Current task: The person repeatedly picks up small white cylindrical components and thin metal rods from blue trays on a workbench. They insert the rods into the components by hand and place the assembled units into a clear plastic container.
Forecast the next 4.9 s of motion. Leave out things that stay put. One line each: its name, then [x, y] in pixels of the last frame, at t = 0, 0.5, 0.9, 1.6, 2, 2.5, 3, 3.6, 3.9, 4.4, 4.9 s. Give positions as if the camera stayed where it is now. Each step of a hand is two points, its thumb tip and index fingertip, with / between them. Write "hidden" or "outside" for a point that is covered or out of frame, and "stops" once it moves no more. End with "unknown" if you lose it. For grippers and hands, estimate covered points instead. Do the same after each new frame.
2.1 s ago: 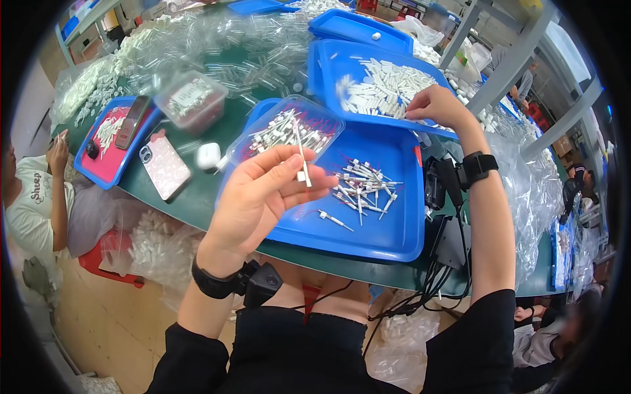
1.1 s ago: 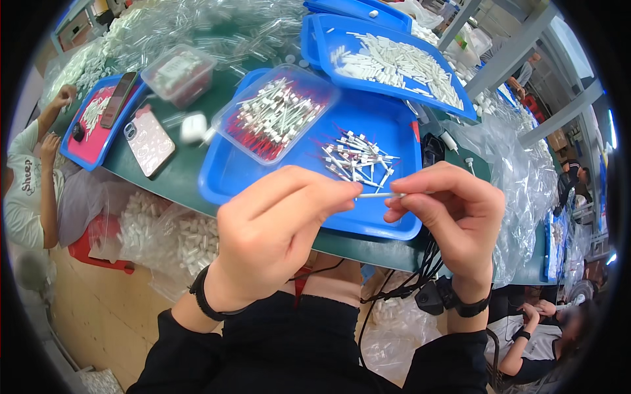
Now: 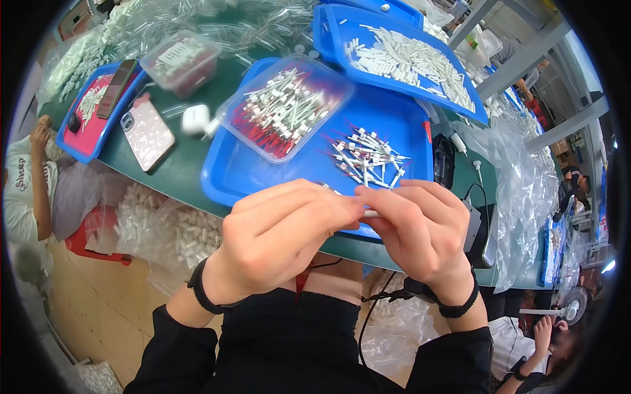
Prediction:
thin rod with red wire and white connector: hidden hidden hidden [305, 122] [316, 155] [357, 192] [367, 209] [365, 226] [381, 201] [370, 219] hidden
white cylindrical sleeve: hidden hidden hidden hidden [387, 167] [413, 216] [415, 229] [406, 237] [407, 208] [383, 219] hidden
left hand: [338, 211]/[354, 203] [286, 128]/[288, 113] [282, 120]/[281, 110] [300, 115]/[298, 92] [325, 152]/[309, 139] [364, 192]/[338, 174] [372, 209]/[350, 189] [377, 227]/[353, 208] [367, 220]/[369, 178] [347, 216]/[361, 208] [284, 133]/[280, 107]
right hand: [370, 211]/[372, 193] [419, 81]/[424, 74] [420, 80]/[425, 83] [421, 81]/[423, 75] [392, 180]/[384, 161] [412, 226]/[402, 206] [413, 237]/[402, 220] [410, 244]/[399, 231] [406, 217]/[404, 206] [378, 223]/[387, 210] [407, 89]/[416, 75]

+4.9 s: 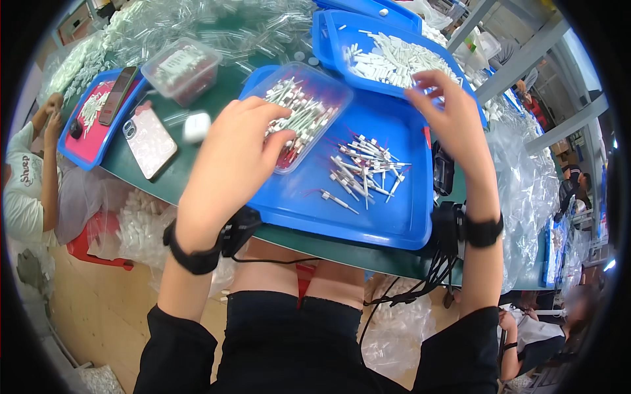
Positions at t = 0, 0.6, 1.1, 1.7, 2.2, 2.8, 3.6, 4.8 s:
thin rod with red wire and white connector: hidden hidden hidden [347, 171] [367, 193] [375, 220] hidden hidden
white cylindrical sleeve: hidden hidden hidden [390, 204] [401, 216] [385, 224] hidden hidden
left hand: [287, 141]/[283, 115] [302, 116]/[296, 104] [290, 107]/[285, 99] [313, 145]/[325, 129] [347, 183]/[337, 169] [364, 225]/[361, 213] [287, 118]/[280, 106] [342, 158]/[346, 136]
right hand: [409, 96]/[418, 82] [426, 85]/[428, 81] [446, 62]/[444, 52] [389, 212]/[386, 193] [400, 226]/[394, 208] [383, 226]/[396, 216] [423, 89]/[430, 89] [400, 209]/[397, 193]

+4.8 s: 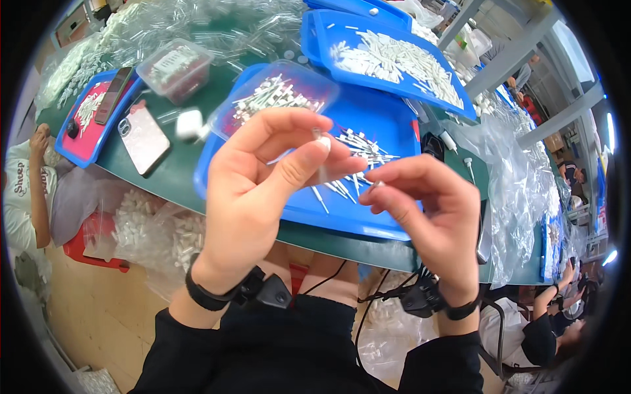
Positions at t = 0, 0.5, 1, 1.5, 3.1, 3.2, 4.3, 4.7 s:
thin rod with red wire and white connector: [322, 156] [333, 176] [324, 177] [338, 189] [336, 229] [336, 231] hidden hidden
white cylindrical sleeve: [378, 185] [366, 205] [357, 197] [358, 192] [355, 232] [356, 234] hidden hidden
left hand: [314, 141]/[320, 121] [308, 154]/[304, 142] [297, 159]/[290, 150] [334, 200]/[327, 185] [314, 230]/[316, 224] [314, 232]/[317, 225] [272, 118]/[273, 106] [254, 110]/[258, 107]
right hand: [379, 193]/[376, 177] [366, 212]/[362, 198] [359, 206]/[349, 188] [358, 200]/[363, 187] [355, 244]/[367, 227] [356, 245]/[368, 229] [410, 68]/[423, 64] [406, 79]/[409, 77]

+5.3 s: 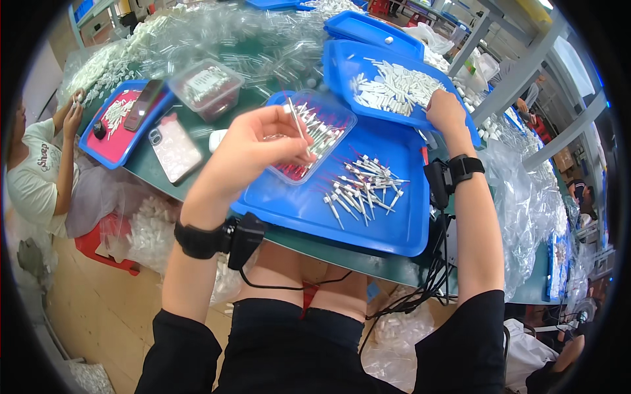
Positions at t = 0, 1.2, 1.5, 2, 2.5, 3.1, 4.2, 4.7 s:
thin rod with red wire and white connector: [298, 124] [354, 217] [374, 223] [372, 244] [370, 236] [368, 228] stops
white cylindrical sleeve: hidden [402, 243] [401, 230] [380, 244] [380, 240] stops
thin rod with red wire and white connector: hidden hidden hidden hidden hidden hidden [338, 186] [346, 219]
white cylindrical sleeve: hidden hidden hidden hidden hidden hidden [393, 205] [395, 223]
left hand: [304, 143]/[305, 128] [369, 232]/[358, 212] [362, 235]/[360, 216] [357, 240]/[358, 235] [285, 147]/[279, 135] [280, 122]/[278, 117] [379, 204]/[362, 188] [380, 235]/[367, 219]
right hand: [433, 110]/[432, 107] [393, 251]/[394, 234] [398, 234]/[400, 229] [371, 245]/[382, 234] [417, 114]/[418, 111] [408, 104]/[418, 106] [395, 212]/[398, 199] [394, 228]/[396, 214]

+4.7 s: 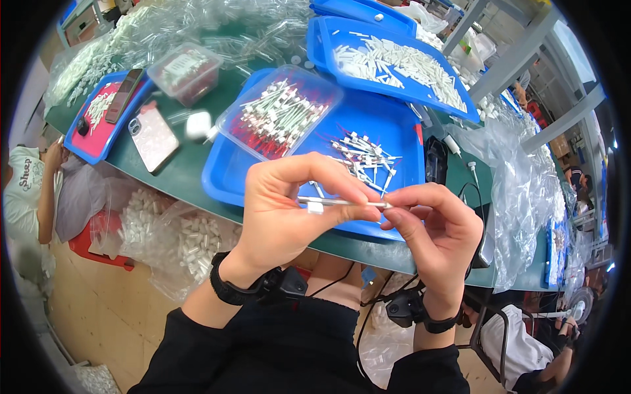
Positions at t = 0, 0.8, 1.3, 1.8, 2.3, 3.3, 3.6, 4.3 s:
thin rod with red wire and white connector: [333, 202] [348, 188] [343, 204] [303, 196] [269, 189] stops
white cylindrical sleeve: [387, 206] [386, 196] [359, 206] [322, 203] [288, 200] stops
thin rod with red wire and white connector: hidden hidden hidden hidden hidden [365, 201] [357, 209] [342, 208]
white cylindrical sleeve: hidden hidden hidden hidden hidden [401, 207] [381, 215] [354, 210]
left hand: [369, 220]/[352, 202] [321, 190]/[330, 177] [329, 202]/[337, 193] [312, 184]/[325, 133] [273, 118]/[269, 112] [323, 198]/[336, 191] [322, 206]/[341, 201] [321, 203]/[328, 195]
right hand: [386, 212]/[387, 196] [387, 198]/[390, 192] [354, 207]/[357, 192] [346, 184]/[348, 107] [391, 78]/[396, 78] [403, 211]/[392, 194] [389, 219]/[378, 203] [363, 212]/[367, 204]

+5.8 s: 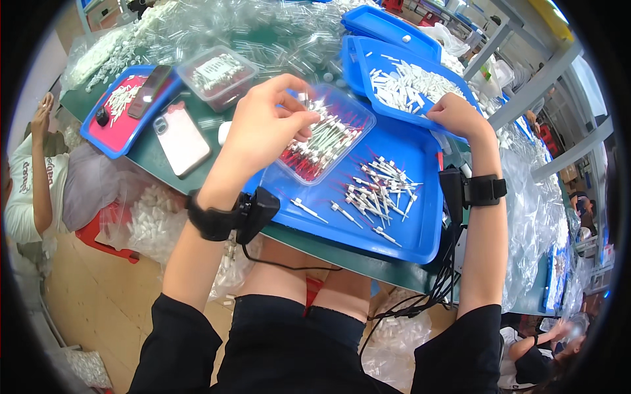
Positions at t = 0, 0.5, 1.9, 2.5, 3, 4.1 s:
thin rod with red wire and white connector: [307, 103] [318, 159] [367, 210] [369, 230] hidden [318, 198]
white cylindrical sleeve: hidden hidden [400, 217] [382, 232] hidden [338, 202]
left hand: [316, 115]/[310, 99] [339, 168]/[338, 169] [369, 218]/[375, 199] [353, 225]/[374, 219] [346, 217]/[365, 194] [288, 131]/[288, 128]
right hand: [429, 117]/[433, 115] [436, 99]/[438, 96] [407, 223]/[409, 217] [386, 236]/[391, 229] [372, 222]/[378, 179] [439, 90]/[441, 93]

